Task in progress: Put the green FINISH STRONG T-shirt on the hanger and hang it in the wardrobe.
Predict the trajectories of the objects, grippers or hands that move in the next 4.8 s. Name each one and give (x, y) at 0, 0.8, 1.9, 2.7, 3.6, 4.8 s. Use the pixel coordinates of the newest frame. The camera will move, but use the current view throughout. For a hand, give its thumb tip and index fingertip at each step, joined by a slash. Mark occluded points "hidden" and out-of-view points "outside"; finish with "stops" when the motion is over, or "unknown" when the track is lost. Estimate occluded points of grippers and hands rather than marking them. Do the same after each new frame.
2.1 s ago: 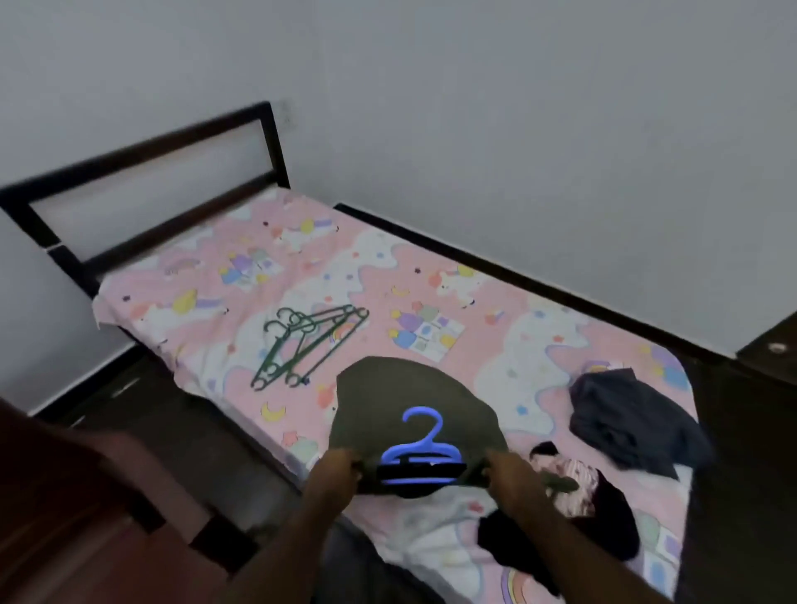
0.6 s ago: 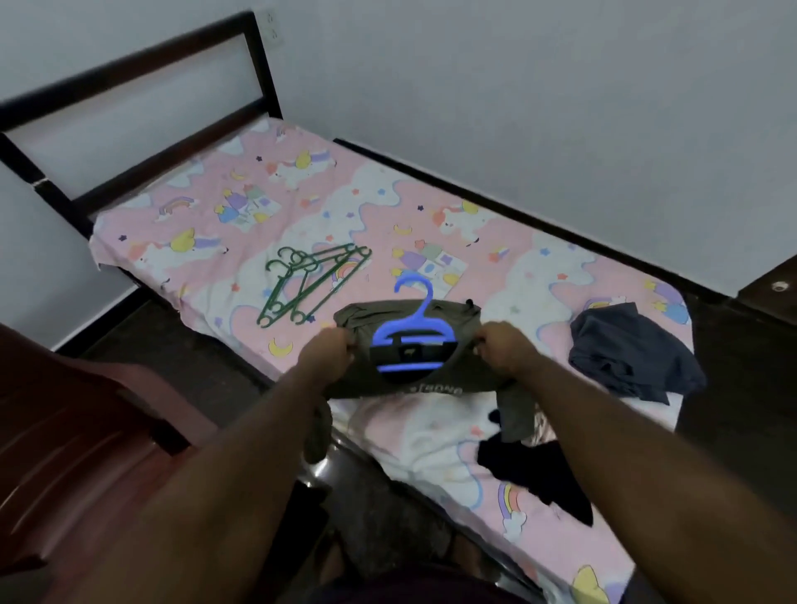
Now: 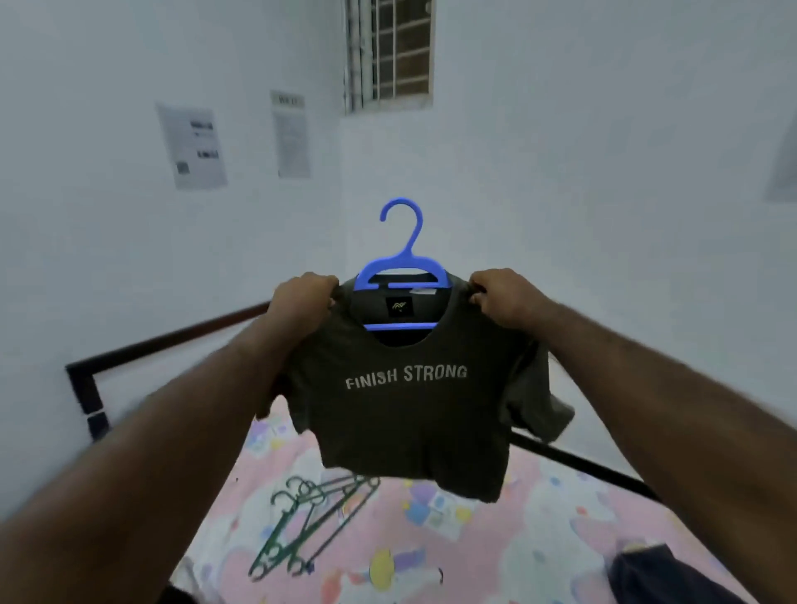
green FINISH STRONG T-shirt: (408, 392) (326, 330) outside hidden hidden hidden
blue plastic hanger: (402, 265) (334, 131) outside hidden hidden hidden
left hand: (326, 299)/(328, 298) (229, 159)/(236, 156) unknown
right hand: (473, 297)/(475, 300) (415, 180)/(411, 185) outside unknown

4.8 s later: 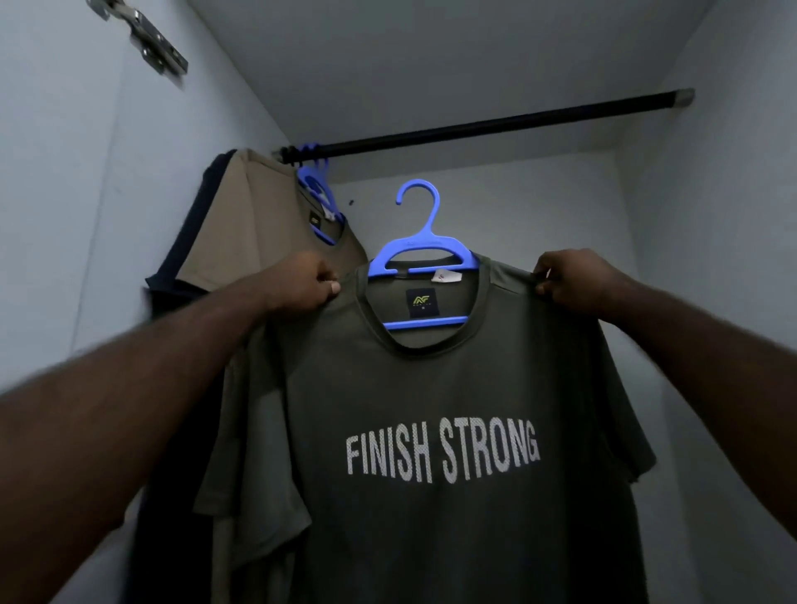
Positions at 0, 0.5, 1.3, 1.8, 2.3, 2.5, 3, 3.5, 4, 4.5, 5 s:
green FINISH STRONG T-shirt: (446, 455) (424, 407) (366, 356) (328, 314) (322, 291) (312, 289) (310, 295) (308, 298) (333, 310) (329, 307) (332, 319)
blue plastic hanger: (422, 245) (402, 228) (369, 223) (346, 197) (354, 165) (337, 161) (330, 168) (327, 172) (327, 180) (331, 185) (331, 185)
left hand: (338, 285)/(328, 294) (346, 252)/(340, 248) (303, 251)/(320, 216) (284, 199)/(282, 188) (291, 157)/(293, 145) (269, 156)/(268, 142) (271, 160)/(264, 152) (272, 166)/(267, 156) (277, 190)/(259, 183) (229, 160)/(229, 177) (188, 168)/(159, 166)
right hand: (540, 288)/(536, 277) (492, 322)/(492, 269) (432, 298)/(432, 273) (394, 275)/(397, 245) (386, 250)/(395, 222) (374, 247)/(382, 217) (370, 255)/(373, 223) (363, 256)/(368, 225) (326, 228)/(326, 200) (279, 218)/(275, 183) (245, 242)/(236, 206)

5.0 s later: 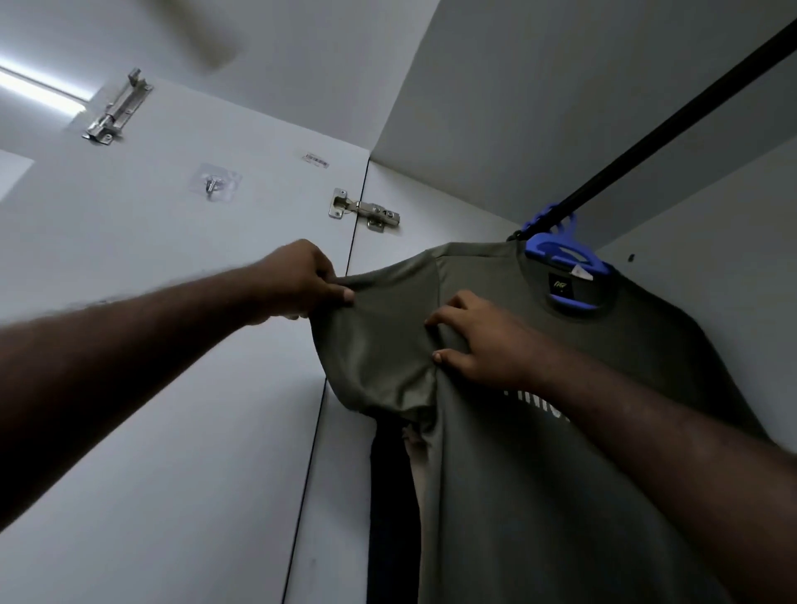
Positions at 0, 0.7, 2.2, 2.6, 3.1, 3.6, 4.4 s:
green FINISH STRONG T-shirt: (567, 442) (605, 464) (606, 495) (591, 492) (589, 486) (574, 491) (560, 439)
left hand: (357, 298)/(331, 306) (540, 386)/(540, 367) (448, 413)/(460, 426) (531, 363)/(517, 316) (564, 448)/(556, 367) (664, 471)/(631, 385) (737, 453)/(699, 420)
right hand: (430, 352)/(421, 317) (481, 308)/(480, 321) (568, 356)/(575, 359) (538, 359)/(546, 364) (546, 372)/(555, 379) (756, 391)/(764, 408) (763, 400)/(778, 410)

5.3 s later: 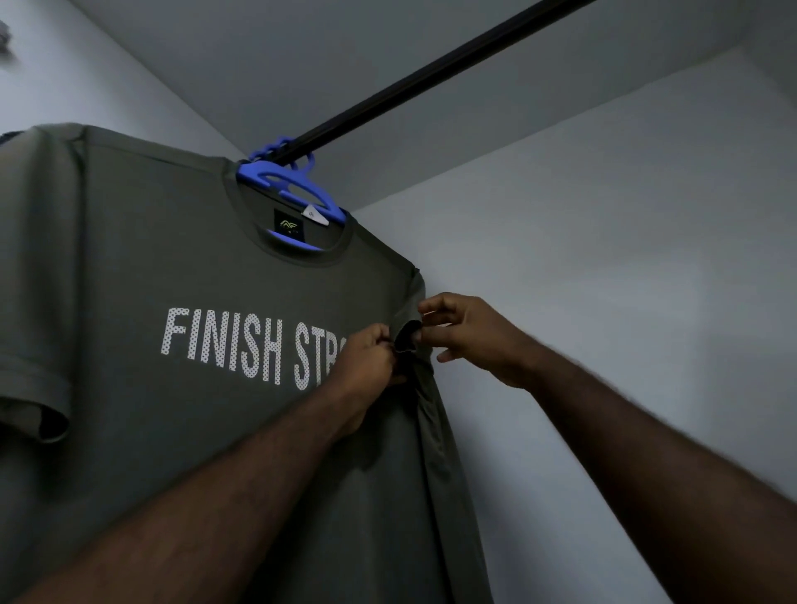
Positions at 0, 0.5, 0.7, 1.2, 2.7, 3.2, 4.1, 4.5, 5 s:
green FINISH STRONG T-shirt: (249, 405) (244, 399) (243, 401) (275, 390) (250, 500) (254, 536) (256, 538) (263, 582) outside
left hand: (398, 347)/(412, 343) (364, 322)/(377, 320) (368, 320)/(382, 318) (420, 256)/(422, 293) (342, 380)/(347, 370) outside outside unknown
right hand: (415, 335)/(413, 312) (448, 279)/(443, 284) (465, 284)/(450, 281) (495, 246)/(472, 236) (425, 486)/(424, 471) (425, 535)/(438, 538) (436, 603)/(445, 599) outside outside

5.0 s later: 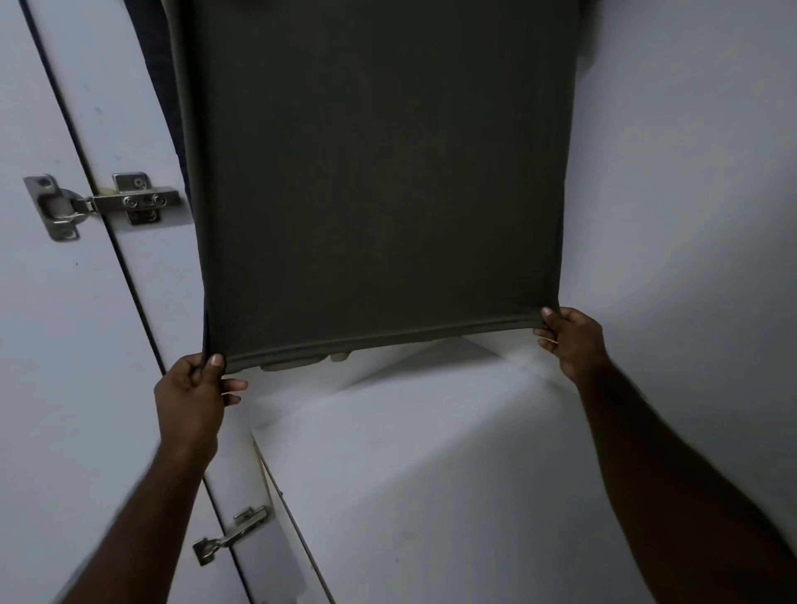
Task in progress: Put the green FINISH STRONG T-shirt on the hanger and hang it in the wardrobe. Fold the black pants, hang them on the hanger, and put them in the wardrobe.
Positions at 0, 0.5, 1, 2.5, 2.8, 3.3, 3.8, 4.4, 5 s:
green FINISH STRONG T-shirt: (386, 137) (383, 131) (385, 197) hidden hidden hidden hidden hidden hidden
left hand: (216, 357)/(222, 357) (226, 365)/(237, 364) (347, 412)/(350, 414) unknown
right hand: (544, 310)/(543, 313) (543, 307)/(542, 314) (550, 391)/(559, 407) unknown

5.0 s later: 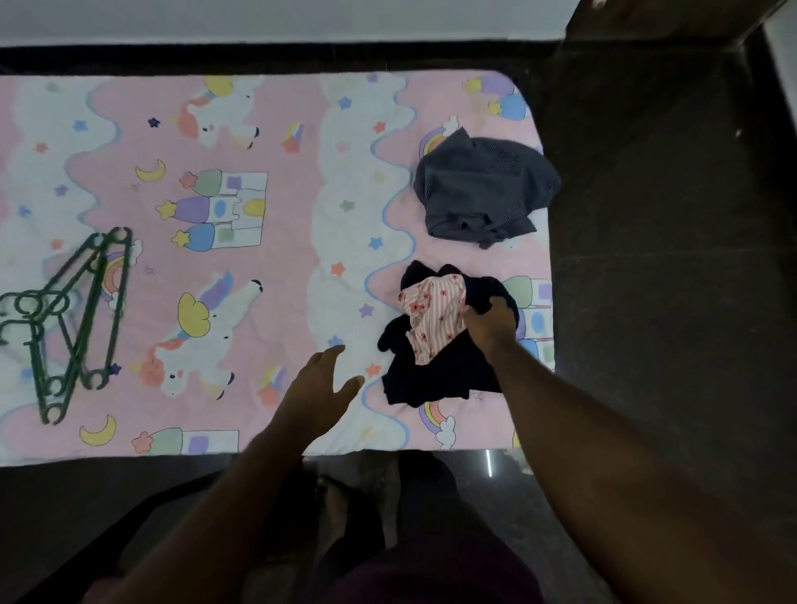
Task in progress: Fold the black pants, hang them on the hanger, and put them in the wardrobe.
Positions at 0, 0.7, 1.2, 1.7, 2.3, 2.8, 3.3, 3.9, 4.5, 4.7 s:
black pants: (455, 361) (475, 266) (458, 305) (414, 311) (272, 336) (351, 349) (362, 343) (351, 349) (200, 391) (173, 404)
pink striped floral garment: (433, 314) hidden hidden hidden (450, 288) (443, 294) (484, 242) (492, 277) stops
left hand: (359, 377)/(339, 346) (420, 228)/(411, 227) (396, 297)/(404, 302) (265, 248)/(315, 280) (64, 278)/(47, 251) (279, 354)/(285, 333) (289, 371)/(288, 353) (260, 377)/(267, 342) outside outside
right hand: (465, 308)/(491, 302) (538, 174)/(535, 172) (406, 312)/(400, 316) (259, 317)/(263, 293) (434, 301)/(442, 292) (427, 299)/(477, 279) (526, 232)/(532, 232) (420, 320)/(431, 307) (214, 337)/(215, 283) (237, 316)/(226, 318)

